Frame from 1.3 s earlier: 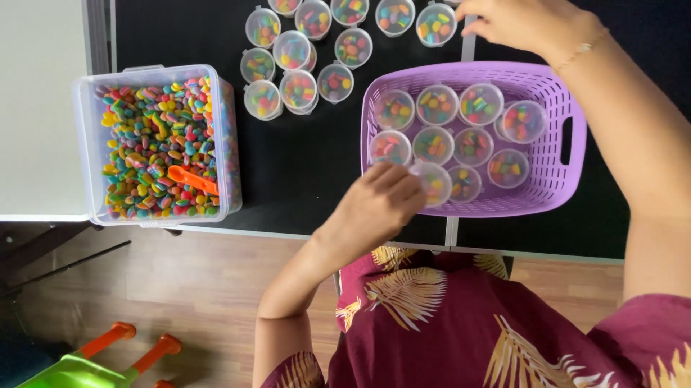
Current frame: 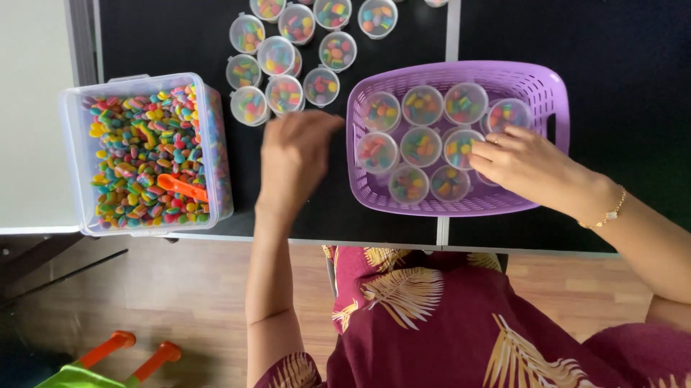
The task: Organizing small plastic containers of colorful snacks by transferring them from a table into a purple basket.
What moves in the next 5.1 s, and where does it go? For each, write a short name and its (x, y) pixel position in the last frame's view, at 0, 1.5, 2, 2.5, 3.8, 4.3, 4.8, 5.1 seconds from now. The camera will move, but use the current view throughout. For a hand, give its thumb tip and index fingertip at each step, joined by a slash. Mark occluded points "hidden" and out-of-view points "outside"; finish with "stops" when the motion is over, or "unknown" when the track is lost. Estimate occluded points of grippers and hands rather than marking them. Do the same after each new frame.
small lidded candy cup: (284, 94) (450, 186) stops
small lidded candy cup: (248, 105) (248, 105) (248, 105) (248, 105) (382, 105) stops
small lidded candy cup: hidden hidden outside outside outside outside outside (438, 64)
left hand: (315, 137)/(338, 123) (438, 192)/(438, 199) (431, 187)/(448, 194) (316, 169)/(327, 166) (361, 112)/(374, 119) (367, 128)/(371, 126) (264, 127)/(262, 114) (264, 122)/(261, 107)
right hand: (501, 167)/(476, 160) (499, 156)/(474, 151) (481, 23)/(480, 33) unknown

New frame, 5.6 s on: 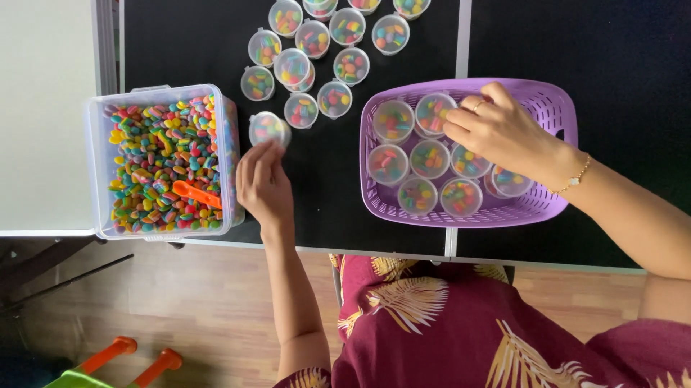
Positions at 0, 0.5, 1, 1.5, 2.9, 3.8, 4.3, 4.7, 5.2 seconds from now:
small lidded candy cup: (269, 131) (431, 164) stops
small lidded candy cup: (410, 4) (410, 4) (410, 5) hidden (476, 114) stops
small lidded candy cup: (300, 110) (300, 110) (300, 110) (299, 113) (419, 195) (421, 198) (415, 200) stops
left hand: (279, 148)/(283, 148) (413, 174)/(425, 183) (403, 187)/(411, 185) (302, 132)/(300, 120) (419, 199)/(408, 214) (429, 216)/(426, 208) (314, 130)/(313, 118) (311, 114)/(310, 104) (322, 114)/(327, 120)
right hand: (451, 121)/(452, 125) (481, 95)/(486, 96) (434, 13)/(444, 15) unknown

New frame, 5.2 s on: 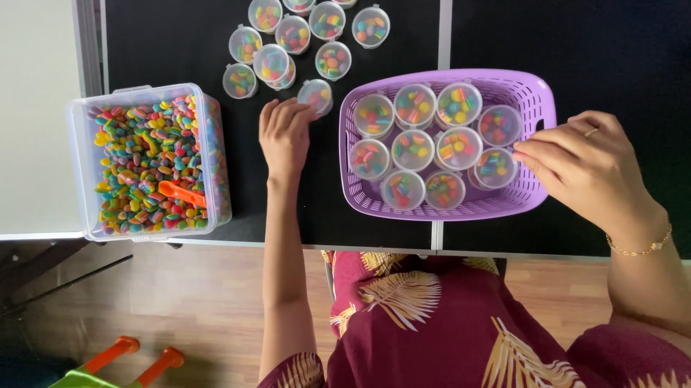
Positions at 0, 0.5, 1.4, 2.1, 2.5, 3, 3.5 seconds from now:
small lidded candy cup: (314, 97) (440, 196) (444, 189) stops
small lidded candy cup: (271, 64) (271, 64) (270, 62) (441, 130) (499, 122) (545, 142) (559, 132)
small lidded candy cup: hidden hidden hidden (273, 77) (273, 77) (276, 76) (476, 121)
left hand: (307, 107)/(312, 113) (413, 195)/(421, 199) (285, 77)/(288, 71) (394, 143)/(422, 147) (328, 91)/(335, 79) (282, 85)/(284, 89) (435, 131)/(457, 134)
right hand: (521, 150)/(523, 150) (468, 207)/(456, 199) (471, 213)/(447, 206) (486, 166)/(492, 136) (517, 137)/(515, 142) (552, 156)/(557, 162) (552, 147)/(571, 154)

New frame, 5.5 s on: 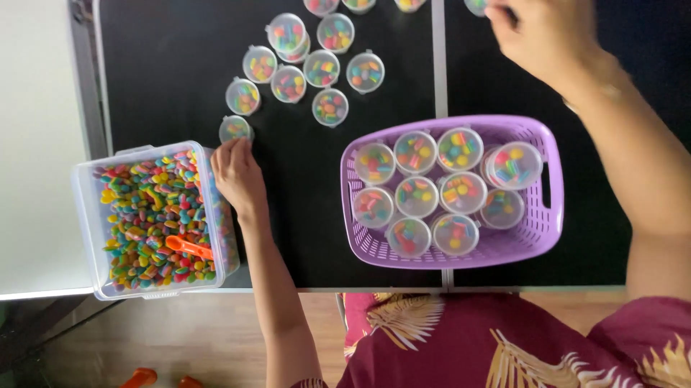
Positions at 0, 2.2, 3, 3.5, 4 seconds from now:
small lidded candy cup: (235, 131) (450, 233) stops
small lidded candy cup: (477, 4) (498, 204) stops
small lidded candy cup: hidden hidden (548, 180) (582, 162) (569, 159)
left hand: (245, 143)/(246, 140) (419, 258)/(434, 253) (475, 3)/outside unknown

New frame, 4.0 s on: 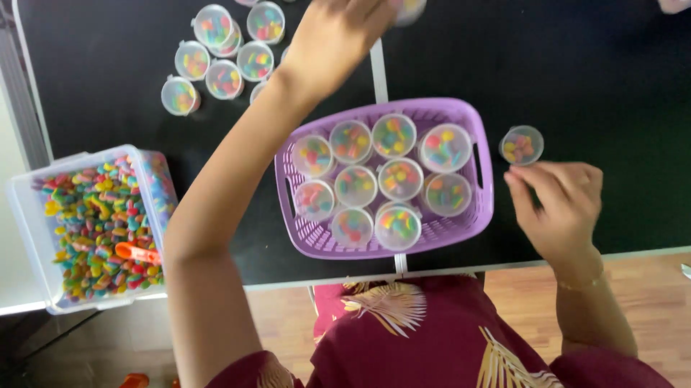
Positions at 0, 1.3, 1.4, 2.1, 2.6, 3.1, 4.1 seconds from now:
small lidded candy cup: (446, 195) (475, 200) (470, 198) (458, 198) stops
small lidded candy cup: (521, 145) (521, 145) (521, 145) (521, 153) (538, 106) (403, 136) (396, 136)
small lidded candy cup: (268, 107) (268, 107) (268, 107) (268, 107) (268, 107) (277, 96) (397, 184)
right hand: (502, 174)/(509, 172) (473, 219)/(479, 228) (466, 217)/(472, 224) (522, 179)/(526, 165) (524, 133)/(535, 145) (411, 158)/(410, 157) (323, 48)/(324, 59)

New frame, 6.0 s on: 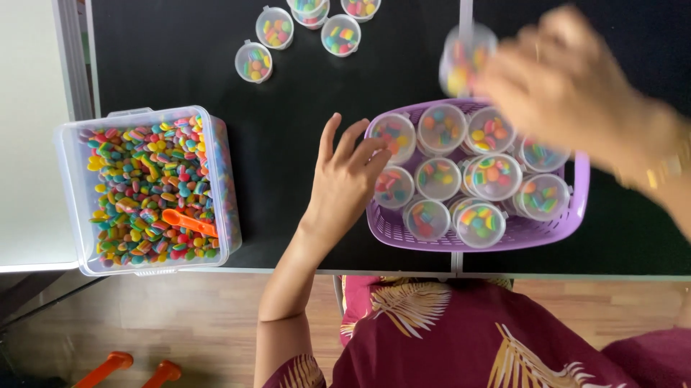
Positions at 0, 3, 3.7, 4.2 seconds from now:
small lidded candy cup: (468, 61) (438, 177) stops
small lidded candy cup: (274, 27) (418, 222) (422, 219) (422, 219)
small lidded candy cup: (362, 5) hidden outside (388, 20)
left hand: (382, 165)/(385, 153) (388, 227)/(407, 235) (341, 159)/(357, 164) (323, 32)/outside
right hand: (486, 65)/(487, 83) outside/(604, 378) (390, 10)/outside (406, 30)/(401, 34)

